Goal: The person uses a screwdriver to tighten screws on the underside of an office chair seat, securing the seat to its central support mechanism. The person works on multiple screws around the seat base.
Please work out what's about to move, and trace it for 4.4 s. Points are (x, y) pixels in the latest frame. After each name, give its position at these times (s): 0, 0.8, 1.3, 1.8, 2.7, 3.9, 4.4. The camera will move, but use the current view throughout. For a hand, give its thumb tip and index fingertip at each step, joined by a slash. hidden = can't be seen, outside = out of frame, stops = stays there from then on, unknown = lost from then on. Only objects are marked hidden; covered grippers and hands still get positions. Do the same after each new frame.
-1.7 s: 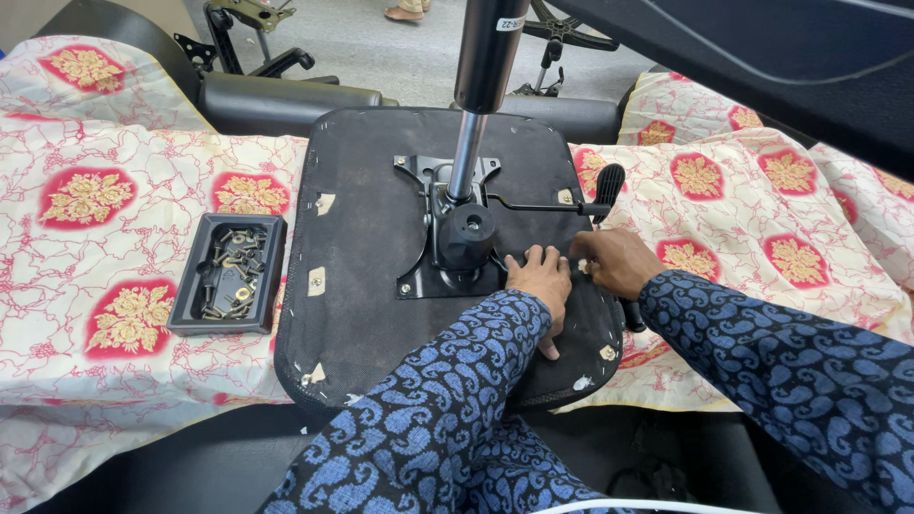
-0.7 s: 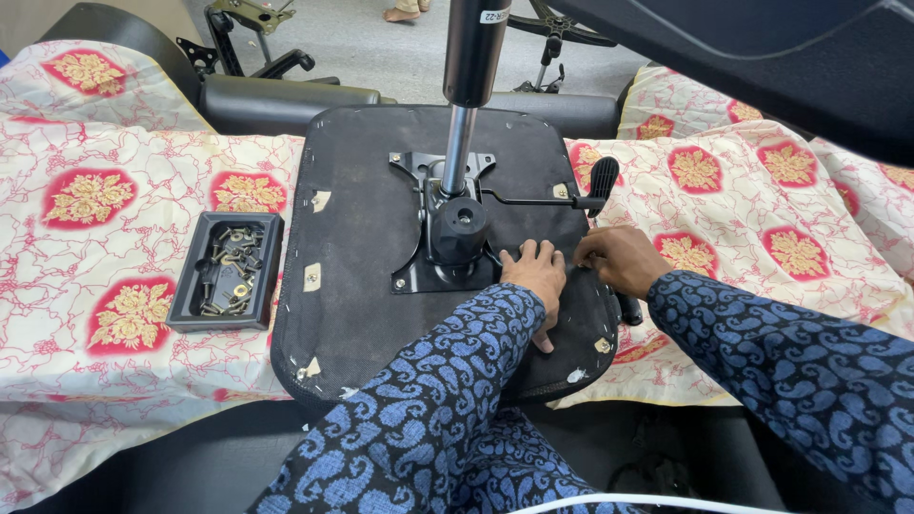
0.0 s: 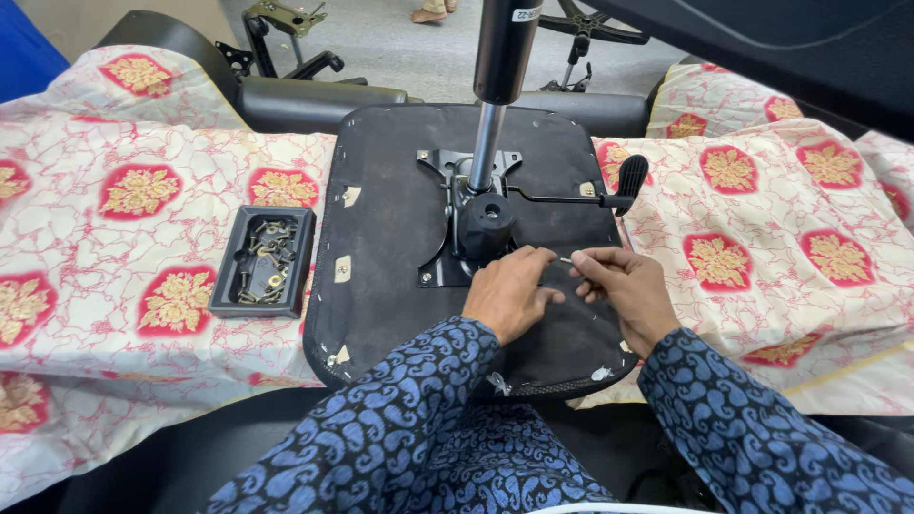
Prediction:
black-handled screwdriver: (645, 286) (645, 286) (645, 286) (645, 286) (695, 258) (623, 177) (624, 156)
left hand: (557, 297)/(550, 259) (264, 261)/(271, 267) (300, 268)/(305, 275) (562, 285)/(547, 279) (589, 348)/(594, 265) (548, 346)/(554, 264) (556, 333)/(554, 274)
right hand: (580, 260)/(577, 262) (418, 275)/(407, 286) (435, 295)/(423, 307) (596, 285)/(587, 288) (699, 262)/(707, 275) (643, 155)/(670, 126) (638, 138)/(677, 92)

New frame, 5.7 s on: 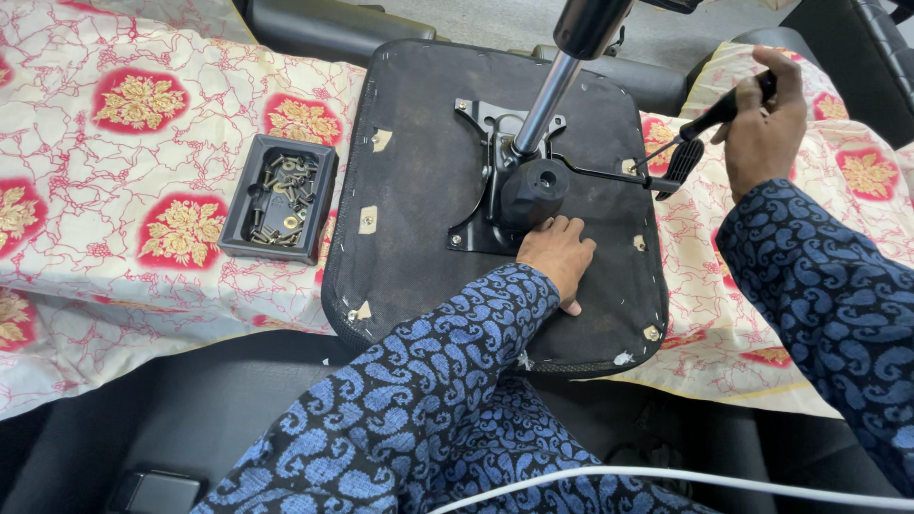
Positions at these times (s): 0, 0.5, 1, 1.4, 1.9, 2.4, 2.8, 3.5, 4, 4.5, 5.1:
black-handled screwdriver: (701, 124) (701, 122) (704, 121) (697, 119) (698, 125) (699, 125) (697, 120) (681, 117) (697, 120) (702, 127) (706, 130)
right hand: (746, 76)/(751, 56) (762, 68)/(761, 54) (768, 66)/(765, 54) (765, 65)/(779, 46) (761, 70)/(774, 60) (765, 78)/(774, 66) (746, 67)/(758, 56) (727, 67)/(725, 49) (757, 76)/(755, 58) (763, 87)/(763, 64) (778, 84)/(777, 67)

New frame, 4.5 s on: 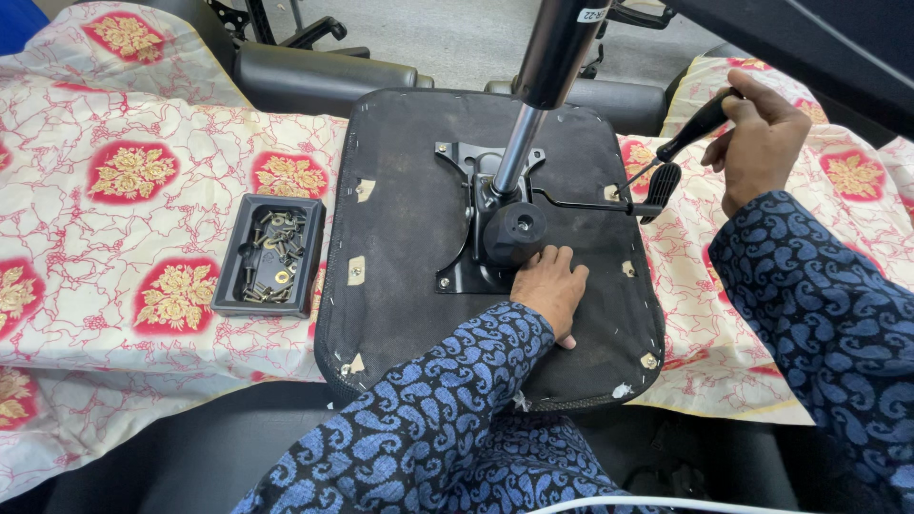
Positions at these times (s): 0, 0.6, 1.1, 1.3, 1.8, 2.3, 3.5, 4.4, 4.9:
right hand: (730, 102)/(727, 80) (744, 98)/(742, 82) (743, 101)/(743, 79) (729, 88)/(744, 83) (716, 83)/(720, 74) (711, 82)/(713, 70) (716, 83)/(706, 82) (708, 80)/(700, 78) (710, 82)/(717, 81)

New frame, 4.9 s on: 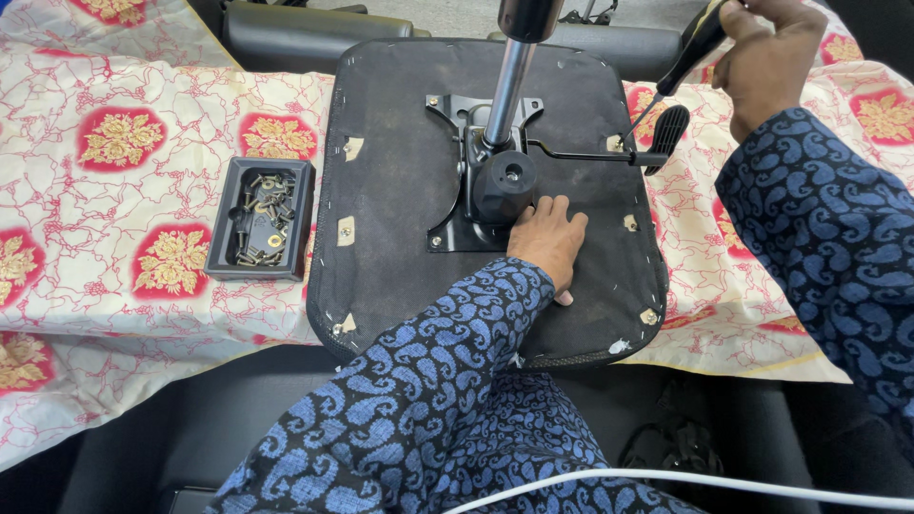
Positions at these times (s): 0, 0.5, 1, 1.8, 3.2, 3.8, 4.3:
right hand: (729, 7)/(738, 5) (738, 16)/(734, 17) (733, 9)/(728, 14) (712, 3)/(719, 1) (707, 3)/outside outside (710, 0)/outside

